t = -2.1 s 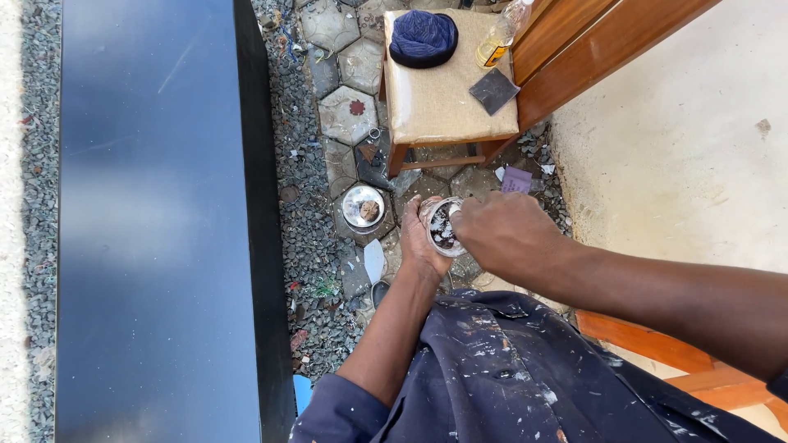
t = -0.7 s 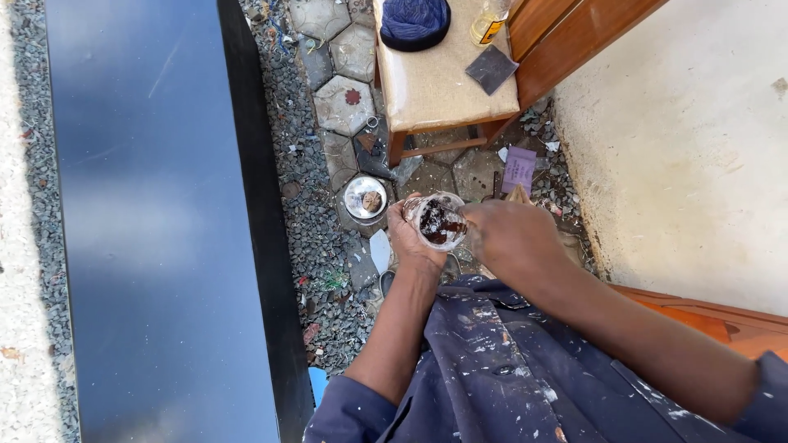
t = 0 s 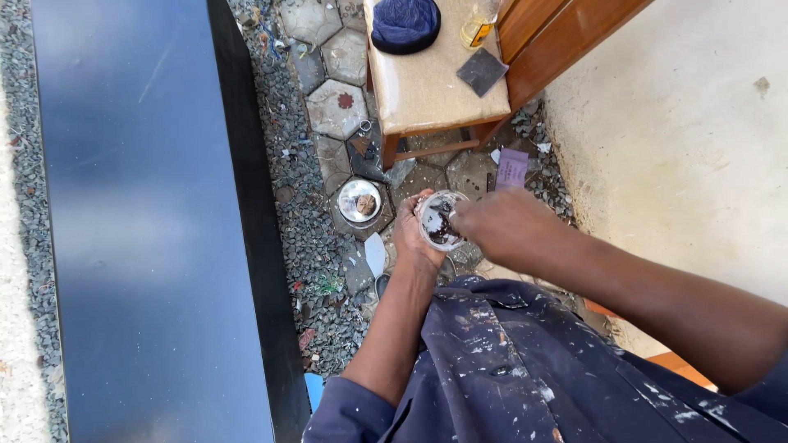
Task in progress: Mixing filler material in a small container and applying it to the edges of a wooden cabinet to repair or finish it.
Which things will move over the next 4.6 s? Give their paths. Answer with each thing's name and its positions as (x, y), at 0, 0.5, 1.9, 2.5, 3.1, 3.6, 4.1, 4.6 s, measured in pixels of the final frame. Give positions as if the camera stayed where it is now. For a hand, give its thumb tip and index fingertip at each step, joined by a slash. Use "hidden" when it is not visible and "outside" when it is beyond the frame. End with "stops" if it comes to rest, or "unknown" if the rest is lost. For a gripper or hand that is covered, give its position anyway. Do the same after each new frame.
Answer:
small clear plastic jar of filler: (442, 220) (444, 221) (454, 217) (453, 223) (458, 217) (478, 210) (515, 183) (531, 178)
metal stirring tool with white handle: (448, 218) (448, 225) (455, 230) (461, 226) (473, 237) (499, 219) (554, 178) (602, 170)
left hand: (419, 202)/(436, 196) (416, 205)/(438, 200) (425, 204)/(446, 196) (428, 205)/(445, 201) (418, 200)/(438, 190) (441, 189)/(460, 186) (483, 162)/(502, 159) (499, 166)/(514, 156)
right hand: (479, 225)/(476, 235) (482, 230)/(488, 244) (481, 243)/(482, 246) (482, 233)/(495, 244) (486, 246)/(476, 256) (525, 233)/(512, 232) (563, 189)/(552, 185) (629, 171)/(614, 171)

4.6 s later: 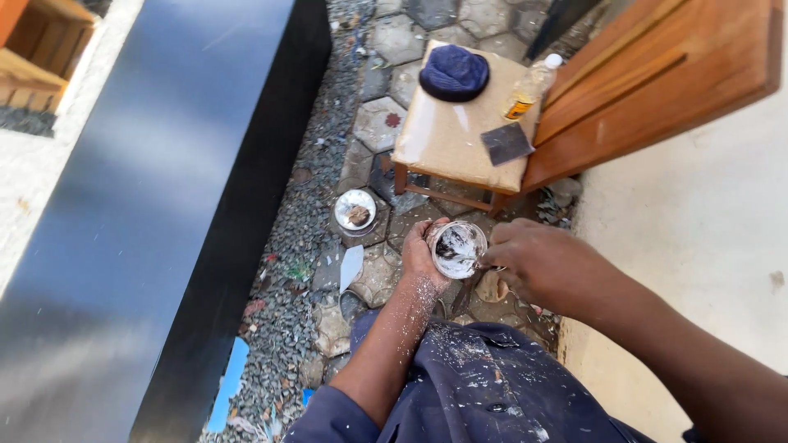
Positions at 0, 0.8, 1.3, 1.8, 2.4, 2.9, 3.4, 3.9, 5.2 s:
small clear plastic jar of filler: (458, 249) (445, 254) (455, 250) (458, 252) (461, 248) (474, 240) (470, 243) (474, 243) (468, 239)
metal stirring tool with white handle: (477, 262) (452, 268) (467, 257) (479, 258) (478, 266) (484, 226) (487, 260) (486, 239) (487, 251)
left hand: (433, 223)/(451, 221) (401, 235)/(418, 230) (420, 227)/(440, 223) (427, 226)/(442, 223) (421, 224)/(432, 218) (443, 220)/(454, 215) (430, 215)/(442, 211) (443, 221)/(456, 215) (425, 211)/(448, 205)
right hand: (496, 274)/(489, 268) (462, 285)/(470, 300) (494, 270)/(477, 270) (506, 263)/(500, 275) (492, 270)/(484, 269) (505, 244)/(502, 242) (497, 258)/(490, 263) (507, 258)/(495, 234) (497, 264)/(493, 264)

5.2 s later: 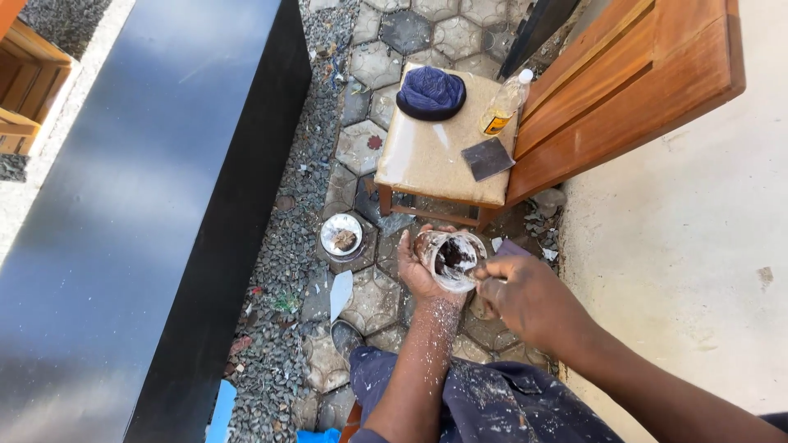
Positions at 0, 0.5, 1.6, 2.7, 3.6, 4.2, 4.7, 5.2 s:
small clear plastic jar of filler: (454, 260) (461, 263) (477, 239) (437, 234) (429, 225) (429, 240) (410, 234) (415, 238)
metal stirring tool with white handle: (474, 272) (481, 268) (492, 240) (427, 221) (412, 224) (419, 212) (394, 243) (395, 234)
left hand: (408, 234)/(431, 226) (421, 234)/(438, 229) (447, 203)/(459, 199) (426, 190)/(440, 195) (417, 184)/(437, 192) (418, 198)/(434, 204) (392, 191)/(410, 192) (399, 202)/(418, 205)
right hand: (486, 286)/(482, 285) (496, 276)/(490, 279) (504, 260)/(496, 268) (421, 247)/(416, 268) (399, 250)/(414, 233) (429, 231)/(427, 230) (403, 254)/(406, 256) (410, 253)/(402, 255)

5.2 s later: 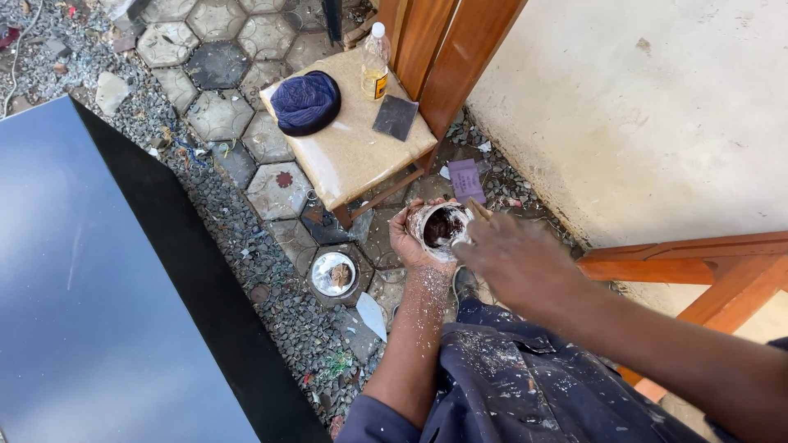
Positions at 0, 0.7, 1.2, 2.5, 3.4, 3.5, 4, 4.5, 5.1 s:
small clear plastic jar of filler: (443, 230) (459, 229) (482, 218) (458, 227) (451, 205) (451, 204) (453, 206) (460, 207) (462, 207)
metal stirring tool with white handle: (454, 244) (474, 229) (505, 222) (456, 240) (458, 214) (458, 213) (459, 216) (466, 216) (468, 217)
left hand: (404, 214)/(422, 204) (417, 206)/(436, 199) (441, 192)/(458, 191) (455, 212)/(461, 221) (445, 192)/(452, 197) (444, 193)/(450, 197) (445, 194)/(452, 198) (453, 195)/(458, 199) (455, 195)/(460, 199)
right hand: (485, 247)/(471, 254) (496, 253)/(486, 245) (533, 245)/(505, 247) (484, 210)/(486, 208) (480, 223)/(481, 226) (478, 222)/(478, 222) (481, 216)/(481, 216) (485, 210)/(487, 210) (494, 214)/(495, 214)

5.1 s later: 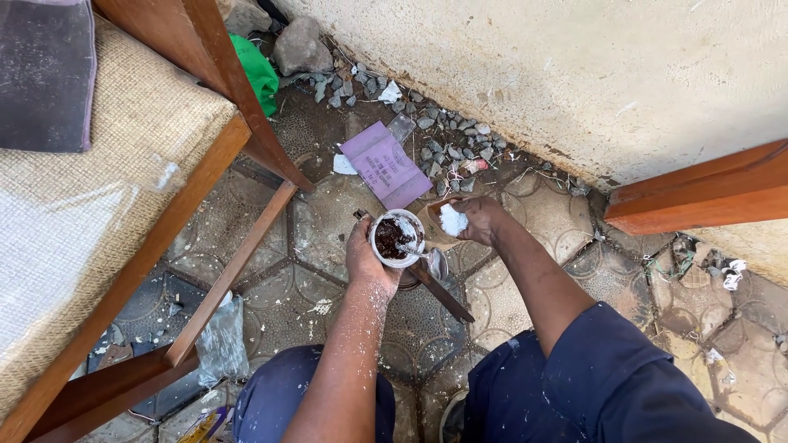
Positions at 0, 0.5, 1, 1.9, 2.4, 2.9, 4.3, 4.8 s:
small clear plastic jar of filler: (396, 237) (403, 238) (392, 233) (358, 235) (367, 224) (358, 228) (327, 244) (335, 241)
metal stirring tool with white handle: (419, 253) (420, 250) (394, 240) (358, 246) (357, 258) (343, 246) (336, 246) (344, 236)
left hand: (370, 219)/(385, 222) (375, 219)/(388, 224) (367, 225)/(381, 224) (322, 219)/(333, 222) (324, 216)/(339, 215) (311, 220)/(328, 218) (277, 229)/(295, 233) (277, 231)/(303, 221)
right hand: (456, 207)/(458, 205) (446, 189)/(443, 181) (390, 234)/(387, 225) (384, 261)/(381, 251) (363, 262)/(360, 242) (368, 258)/(354, 250) (376, 271)/(354, 260) (363, 270)/(371, 256)

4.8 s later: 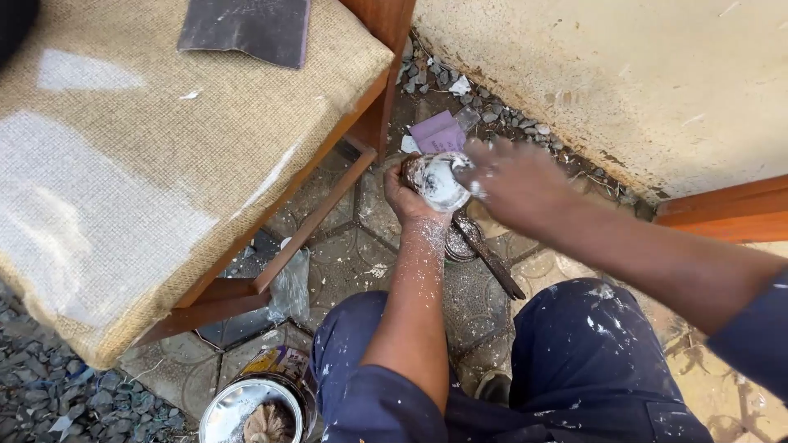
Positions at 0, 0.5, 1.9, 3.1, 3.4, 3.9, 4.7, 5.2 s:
small clear plastic jar of filler: (441, 181) (444, 180) (443, 180) (445, 181) (452, 183) (446, 185) (457, 182) (457, 181)
metal stirring tool with white handle: (462, 170) (475, 195) (469, 209) (472, 202) (470, 187) (464, 201) (478, 210) (497, 198)
left hand: (394, 165)/(416, 160) (400, 153)/(417, 151) (393, 161)/(415, 152) (402, 159)/(419, 154) (415, 156)/(426, 163) (408, 162)/(422, 163) (420, 156)/(433, 153) (422, 158)/(431, 166)
right hand: (475, 200)/(480, 191) (485, 195)/(474, 171) (460, 195)/(450, 193) (487, 188)/(480, 191) (498, 209)/(481, 208) (495, 221)/(475, 223) (483, 193)/(490, 191) (528, 223)/(508, 209)

